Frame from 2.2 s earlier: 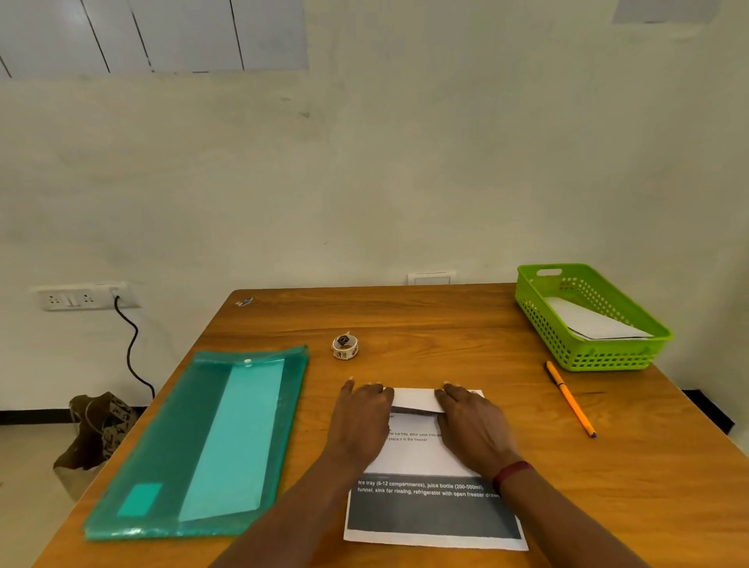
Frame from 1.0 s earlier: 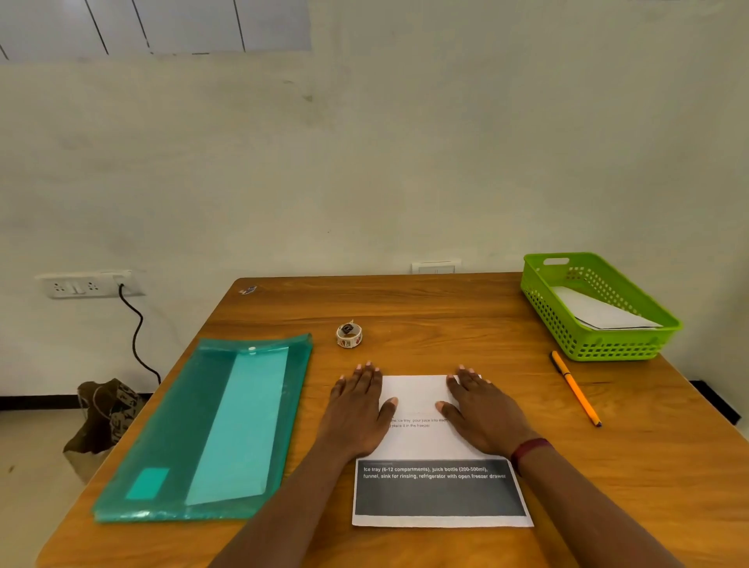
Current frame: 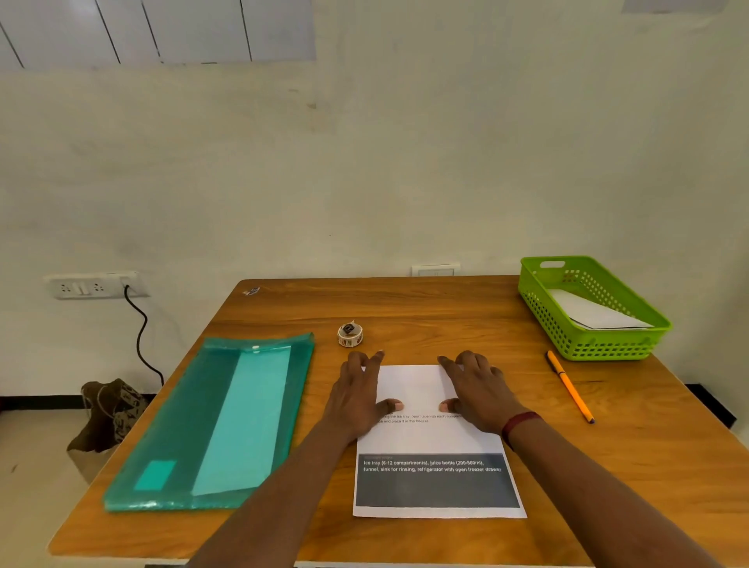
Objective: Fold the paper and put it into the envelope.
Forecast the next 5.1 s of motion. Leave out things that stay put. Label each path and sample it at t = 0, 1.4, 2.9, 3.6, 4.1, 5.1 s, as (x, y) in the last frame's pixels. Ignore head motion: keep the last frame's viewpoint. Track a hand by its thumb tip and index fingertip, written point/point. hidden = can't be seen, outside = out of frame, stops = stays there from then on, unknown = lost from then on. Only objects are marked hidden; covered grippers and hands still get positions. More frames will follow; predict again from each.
printed paper sheet: (431, 437) (424, 436) (427, 435) (428, 431) (426, 429) (417, 412)
left hand: (403, 401)/(380, 350) (398, 421)/(391, 395) (401, 423)/(398, 375) (404, 428)/(393, 379) (401, 422)/(388, 376) (377, 418)/(380, 402)
right hand: (440, 403)/(442, 352) (442, 419)/(445, 388) (439, 422)/(450, 383) (440, 426)/(446, 377) (442, 416)/(446, 376) (447, 419)/(442, 390)

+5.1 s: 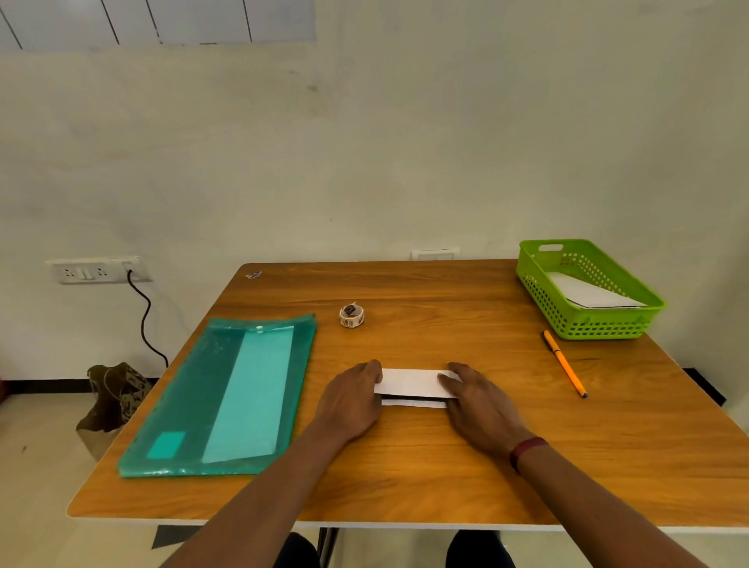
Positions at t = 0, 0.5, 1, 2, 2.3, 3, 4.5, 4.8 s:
white envelope: (253, 390) (253, 390) (253, 390) (253, 390) (253, 390) (253, 390) (242, 343) (231, 319)
left hand: (378, 392)/(381, 378) (402, 400)/(401, 366) (396, 395)/(387, 358) (351, 377)/(338, 344) (235, 357)/(220, 336) (203, 374)/(179, 363) (195, 367)/(176, 356) (195, 366)/(175, 357)
right hand: (446, 393)/(440, 367) (420, 402)/(431, 362) (403, 398)/(412, 361) (416, 386)/(429, 354) (325, 369)/(324, 345) (249, 353)/(251, 335) (254, 283)/(249, 284) (255, 273)/(241, 267)

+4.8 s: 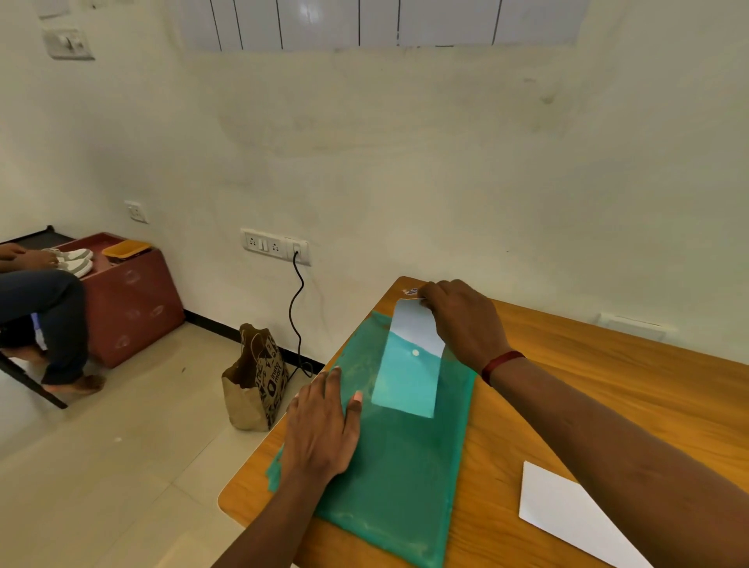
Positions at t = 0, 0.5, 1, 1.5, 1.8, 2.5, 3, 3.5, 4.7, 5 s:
white envelope: (411, 355) (431, 317) (455, 344) (473, 416) (485, 430) (540, 437) (525, 488) (537, 472) (552, 477) (546, 474)
left hand: (358, 392)/(335, 367) (359, 392)/(333, 367) (358, 393)/(334, 367) (362, 399)/(346, 377) (381, 386)/(362, 385) (515, 400)/(478, 366) (551, 473)/(583, 429) (563, 468)/(606, 414) (571, 544)/(590, 452) (520, 512)/(525, 421)
right hand: (441, 305)/(429, 295) (472, 284)/(461, 272) (530, 325)/(529, 318) (561, 434)/(567, 433) (575, 461)/(580, 456) (633, 519)/(644, 516) (661, 520)/(714, 478) (649, 526)/(658, 486) (641, 529)/(647, 515) (652, 525)/(652, 502)

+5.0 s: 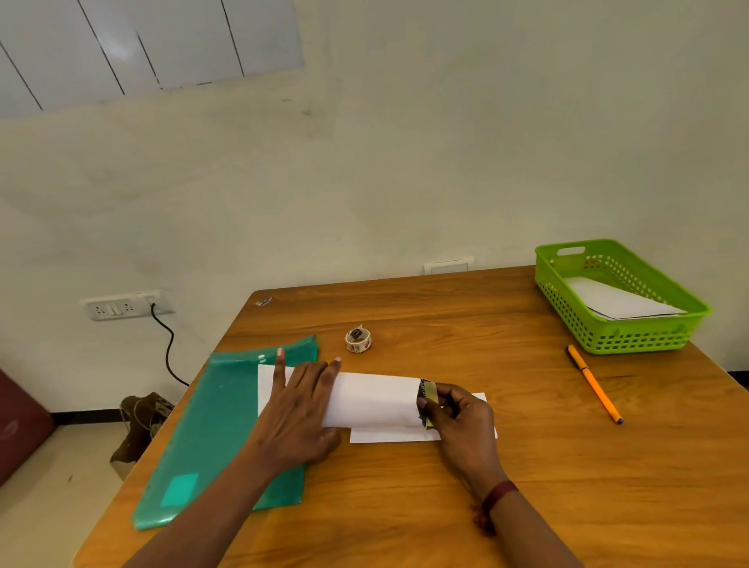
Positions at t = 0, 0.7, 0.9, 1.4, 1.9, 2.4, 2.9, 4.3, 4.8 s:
printed paper sheet: (419, 427) (413, 420) (414, 417) (421, 414) (424, 414) (455, 378) (456, 377) (428, 394) (423, 386)
white envelope: (345, 399) (309, 406) (310, 404) (307, 404) (306, 403) (307, 402) (312, 405) (313, 413) (310, 411)
left hand: (343, 437)/(335, 369) (321, 431)/(299, 382) (322, 430)/(298, 378) (322, 429)/(296, 379) (320, 429)/(295, 380) (326, 430)/(298, 379) (334, 432)/(304, 379) (351, 439)/(315, 381) (349, 434)/(312, 379)
right hand: (424, 401)/(422, 386) (414, 424)/(423, 403) (414, 423)/(424, 393) (419, 419)/(428, 387) (420, 418)/(427, 385) (472, 378)/(470, 359) (479, 374)/(475, 359) (420, 372)/(415, 359) (496, 371)/(500, 358)

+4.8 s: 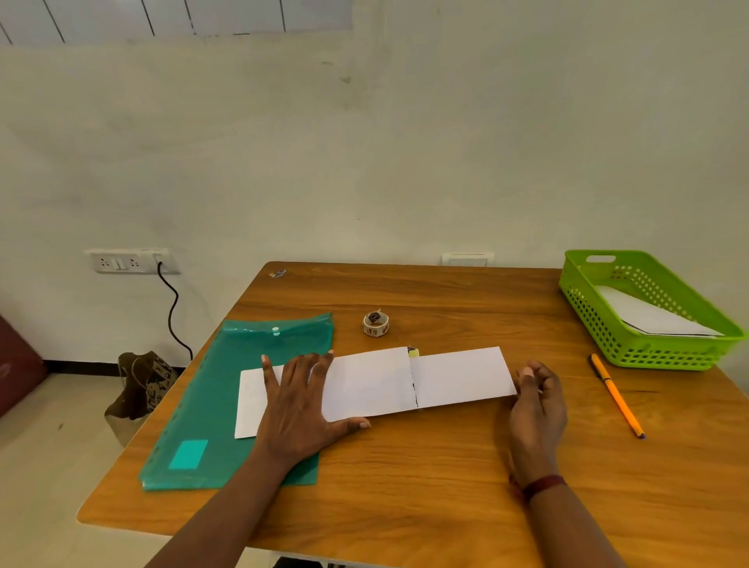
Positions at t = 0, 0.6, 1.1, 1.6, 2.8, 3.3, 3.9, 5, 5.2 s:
printed paper sheet: (447, 378) (431, 381) (428, 380) hidden hidden hidden hidden hidden hidden
white envelope: (328, 390) (327, 390) (328, 389) (364, 386) (442, 341) (436, 346) (453, 347) (454, 336) (457, 322)
left hand: (367, 417)/(331, 358) (368, 416)/(331, 359) (369, 416)/(333, 361) (408, 415)/(371, 353) (451, 305)/(403, 280) (438, 280)/(433, 258) (446, 253)/(447, 256) (397, 249)/(414, 251) (393, 256)/(402, 256)
right hand: (523, 371)/(527, 359) (478, 381)/(478, 363) (460, 389)/(462, 359) (471, 395)/(474, 358) (479, 282)/(497, 235) (464, 271)/(461, 258) (478, 258)/(484, 227) (474, 345)/(474, 326) (485, 332)/(478, 319)

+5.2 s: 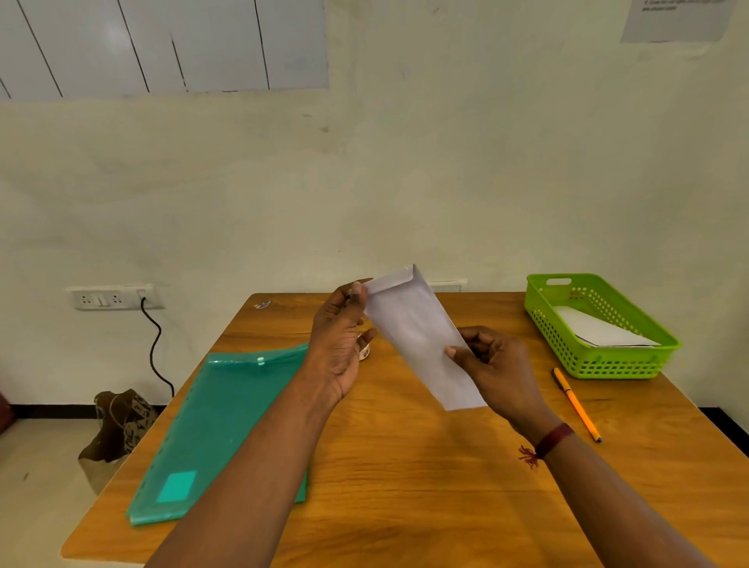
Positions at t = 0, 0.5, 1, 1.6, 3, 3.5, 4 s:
white envelope: (424, 340) (432, 368) (420, 417) stops
left hand: (366, 283)/(375, 284) (354, 346)/(345, 342) (345, 403)/(330, 384) (391, 407)/(386, 386) (406, 420)/(395, 385) (394, 406)/(383, 382) (363, 352)/(350, 340)
right hand: (450, 349)/(444, 336) (446, 385)/(432, 370) (420, 450)/(415, 424) (411, 421)/(411, 397) (437, 418)/(452, 382) (453, 415)/(463, 396) (458, 418)/(465, 412)

